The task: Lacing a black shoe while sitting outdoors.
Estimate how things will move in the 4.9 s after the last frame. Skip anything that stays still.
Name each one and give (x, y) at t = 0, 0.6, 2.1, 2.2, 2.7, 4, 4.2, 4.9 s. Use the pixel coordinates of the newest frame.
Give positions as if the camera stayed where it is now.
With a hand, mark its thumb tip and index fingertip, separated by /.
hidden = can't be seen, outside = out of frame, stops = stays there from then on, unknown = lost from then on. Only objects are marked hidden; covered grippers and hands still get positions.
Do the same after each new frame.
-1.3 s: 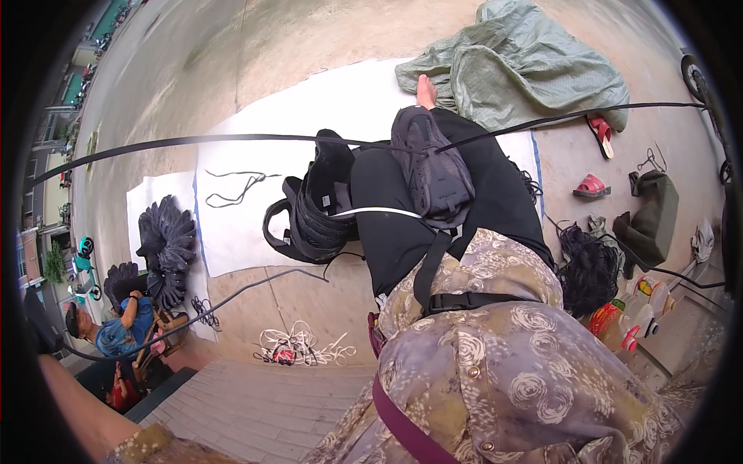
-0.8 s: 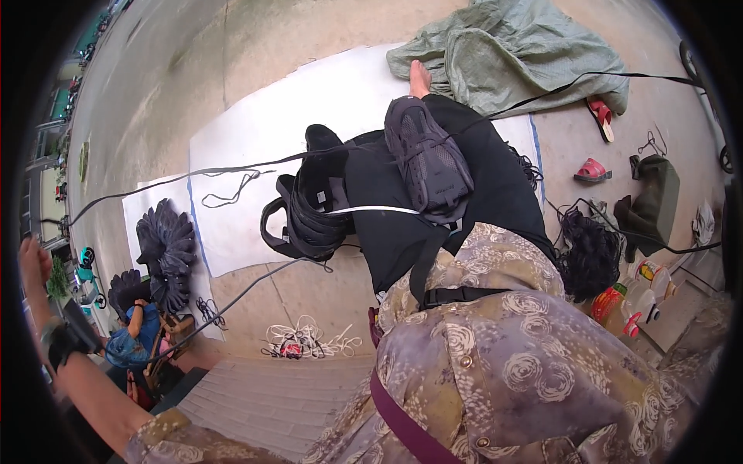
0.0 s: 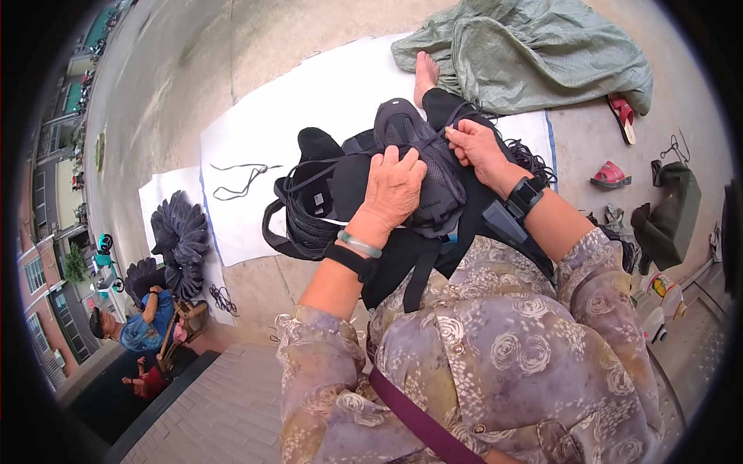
black shoe upper: (427, 168) (427, 171) (414, 169) (414, 169) (410, 169) (412, 168) (411, 169) (405, 167)
black shoelace: (423, 143) (420, 144) (395, 151) (395, 151) (394, 147) (390, 143) stops
left hand: (417, 175)/(417, 175) (419, 177)/(418, 169) (383, 159)/(386, 163) (385, 158)/(388, 163) (387, 154)/(387, 165) (397, 173)/(380, 159) (396, 175)/(379, 164) (388, 172)/(378, 159)
right hand: (445, 132)/(451, 139) (430, 139)/(435, 139) (417, 197)/(412, 168) (417, 197)/(412, 167) (417, 192)/(414, 161) (408, 169)/(416, 148) (406, 169)/(414, 145) (403, 163)/(412, 143)

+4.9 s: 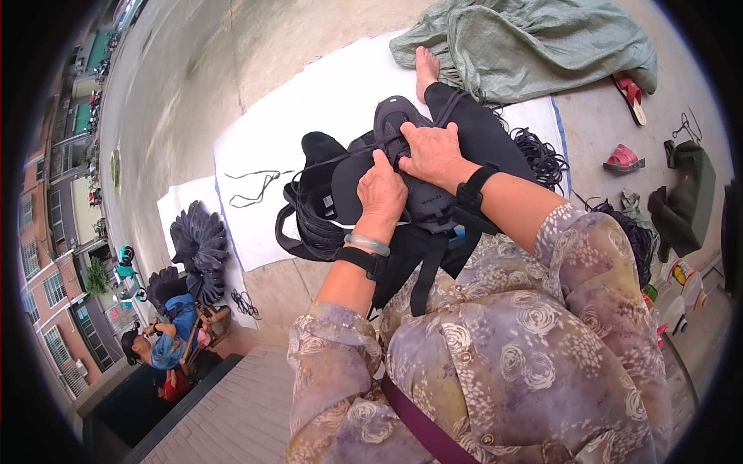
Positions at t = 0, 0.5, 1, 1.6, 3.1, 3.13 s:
black shoelace: (391, 140) (396, 135) (395, 143) (389, 146) (411, 139) (411, 140)
left hand: (392, 171)/(381, 159) (393, 166)/(391, 156) (400, 160)/(405, 151) (394, 167)/(403, 159) (394, 159)/(398, 147) (394, 160)/(398, 148)
right hand: (406, 161)/(414, 141) (415, 158)/(416, 139) (410, 153)/(416, 151) (402, 159)/(407, 158) (439, 164)/(443, 149) (438, 164)/(442, 149)

